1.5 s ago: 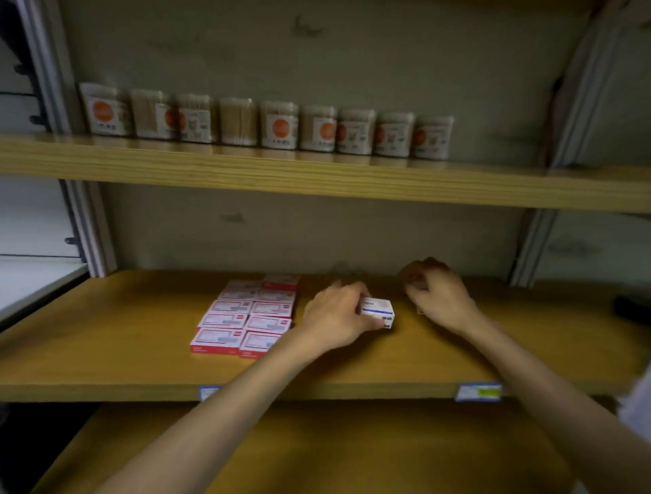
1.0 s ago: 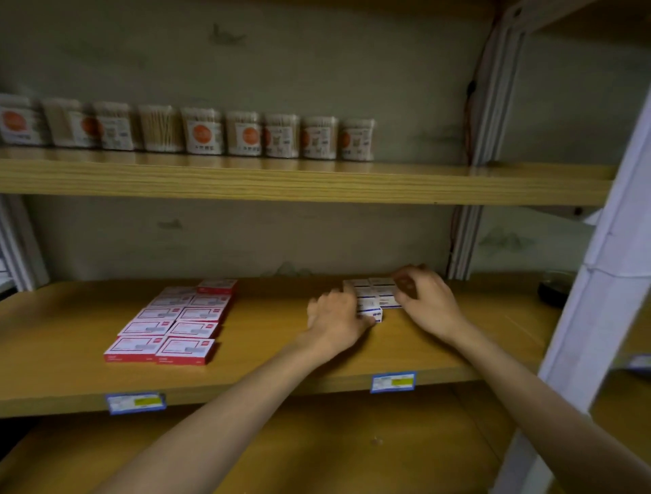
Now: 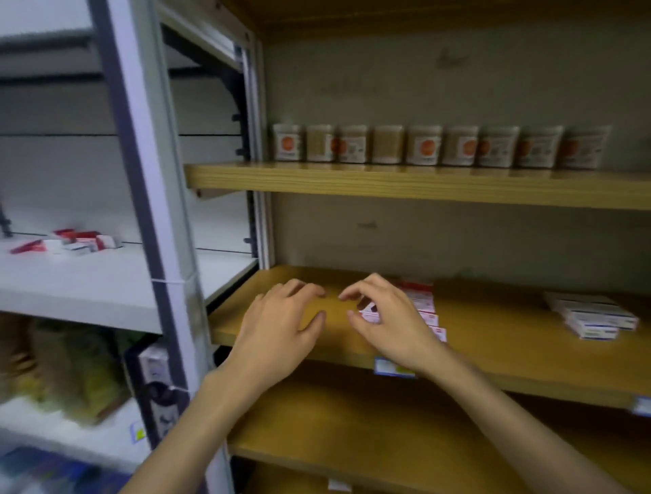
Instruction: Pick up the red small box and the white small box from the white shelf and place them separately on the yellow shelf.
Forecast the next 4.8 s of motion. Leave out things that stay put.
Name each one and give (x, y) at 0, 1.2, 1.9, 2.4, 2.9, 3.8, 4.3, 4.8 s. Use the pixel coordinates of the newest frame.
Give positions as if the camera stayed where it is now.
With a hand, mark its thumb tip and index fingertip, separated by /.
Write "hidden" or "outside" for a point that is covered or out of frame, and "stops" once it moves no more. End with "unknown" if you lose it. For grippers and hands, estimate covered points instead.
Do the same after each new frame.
small red and white box: (27, 247) (27, 247) (27, 241) (35, 244) (6, 243) (6, 255) (35, 294) (153, 358)
small white box with blue stripe: (77, 249) (77, 249) (77, 249) (73, 248) (47, 240) (12, 251) (13, 295) (161, 362)
left hand: (327, 308)/(326, 290) outside/(9, 258) (10, 240)/outside (13, 244)/(7, 240) outside outside (4, 305)/(23, 282) (128, 371)/(154, 337)
right hand: (345, 313)/(338, 301) (42, 261)/(48, 252) (59, 251)/(70, 242) (57, 250)/(83, 245) (41, 240)/(54, 237) (6, 266)/(28, 246) outside/(51, 287) (153, 389)/(197, 346)

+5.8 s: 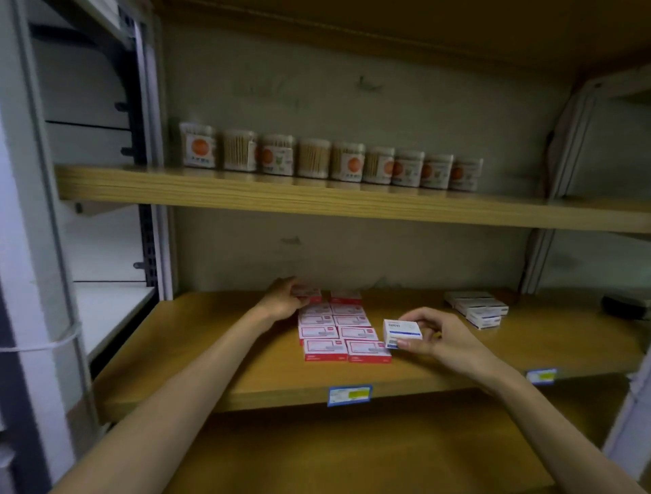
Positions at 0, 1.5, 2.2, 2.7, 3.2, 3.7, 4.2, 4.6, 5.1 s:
small white box with blue stripe: (403, 333) (508, 316) stops
left hand: (309, 301)/(307, 287) (461, 321)/(467, 319) (399, 335)/(384, 314) (143, 430)/(144, 398) outside outside outside outside outside
right hand: (398, 343)/(397, 323) (509, 324)/(508, 301) (443, 330)/(434, 317) (209, 413)/(192, 380) outside outside outside outside outside

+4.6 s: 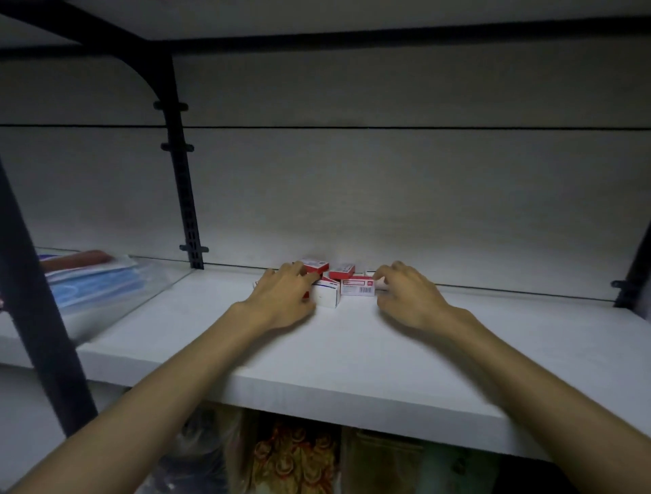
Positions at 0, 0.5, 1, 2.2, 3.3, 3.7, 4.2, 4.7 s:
small white box with blue stripe: (325, 292) (324, 308) (317, 306) (310, 291) outside outside outside outside
small red and white box: (357, 286) (357, 288) (366, 300) (368, 282) outside outside outside outside
left hand: (311, 301)/(320, 270) (331, 329)/(321, 301) (330, 319)/(320, 303) (323, 305)/(321, 283) outside outside outside outside
right hand: (384, 297)/(376, 279) (370, 299)/(371, 277) (375, 312)/(377, 297) (370, 295)/(366, 276) outside outside outside outside

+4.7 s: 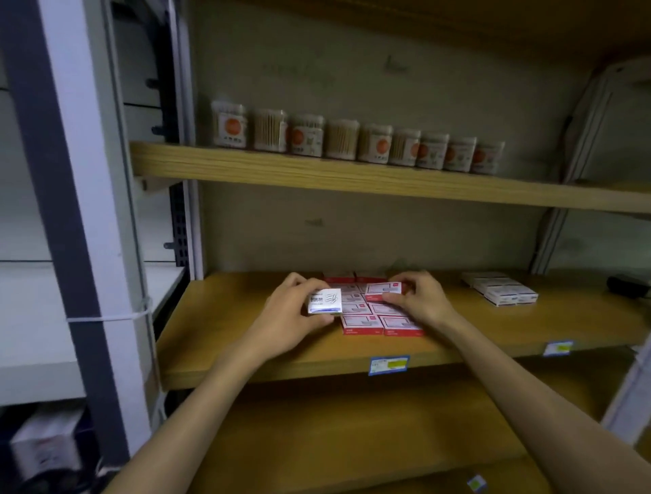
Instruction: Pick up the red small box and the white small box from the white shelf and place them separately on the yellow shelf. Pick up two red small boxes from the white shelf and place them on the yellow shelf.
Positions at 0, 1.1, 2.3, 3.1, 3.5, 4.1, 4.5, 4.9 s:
small white box with blue stripe: (324, 301) (499, 308) (522, 308) stops
left hand: (333, 315)/(332, 287) (513, 317)/(492, 293) (431, 313)/(416, 297) outside outside outside outside outside
right hand: (382, 296)/(389, 282) (513, 284)/(502, 278) (454, 306)/(444, 297) outside outside outside outside outside

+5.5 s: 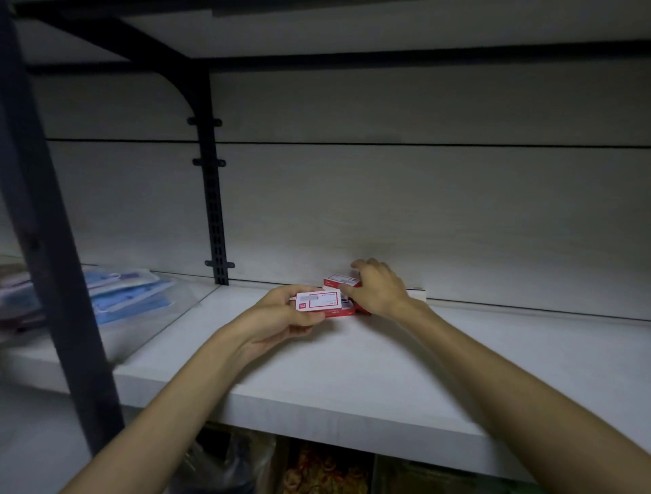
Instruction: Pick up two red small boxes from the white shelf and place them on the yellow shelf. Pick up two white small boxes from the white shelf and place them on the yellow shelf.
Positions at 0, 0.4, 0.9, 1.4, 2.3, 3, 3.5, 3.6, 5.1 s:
small red and white box: (318, 300) (314, 303) (322, 294) (366, 299) outside outside outside outside hidden
small red and white box: (342, 282) (350, 280) (377, 286) (439, 306) outside hidden outside outside outside
left hand: (323, 322)/(327, 297) (322, 324)/(320, 295) (320, 285)/(324, 278) (369, 313)/(366, 289) outside outside outside outside outside
right hand: (342, 285)/(355, 271) (351, 288)/(359, 278) (383, 304)/(381, 280) (442, 327)/(443, 297) outside unknown

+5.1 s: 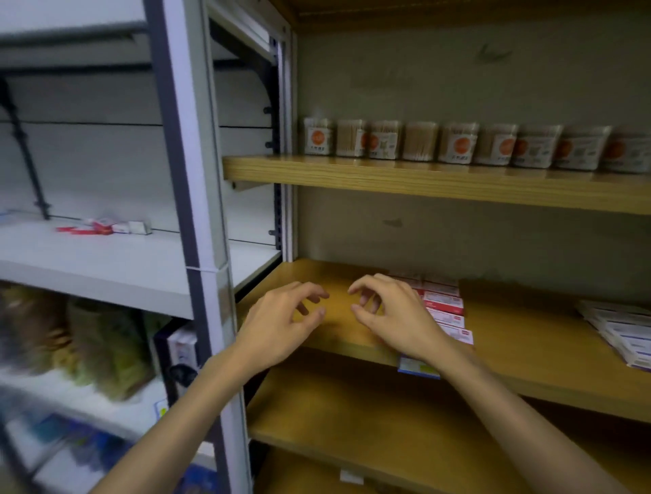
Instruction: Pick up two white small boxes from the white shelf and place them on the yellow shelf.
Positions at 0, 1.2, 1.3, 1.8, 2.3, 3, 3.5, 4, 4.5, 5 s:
small white box with blue stripe: (103, 222) (103, 222) (103, 222) (103, 222) (105, 222) (101, 226) (91, 225) (100, 230) (92, 221) (92, 237)
small white box with blue stripe: (137, 227) (137, 227) (137, 227) (137, 227) (137, 227) (136, 231) (127, 230) (122, 235) (114, 220) (79, 230)
left hand: (327, 306)/(331, 294) (12, 272)/(28, 255) (11, 262)/(27, 246) (40, 230)/(49, 226) (76, 219)/(90, 209) (84, 226)/(94, 210) (76, 226)/(68, 219) (81, 230)/(87, 222) (68, 224)/(74, 216) (50, 244)/(66, 226)
right hand: (352, 308)/(347, 296) (66, 264)/(65, 259) (66, 254)/(66, 249) (105, 229)/(102, 226) (129, 226)/(134, 215) (130, 232)/(143, 221) (108, 235)/(133, 225) (117, 238)/(123, 226) (108, 228)/(117, 217) (66, 241)/(89, 226)

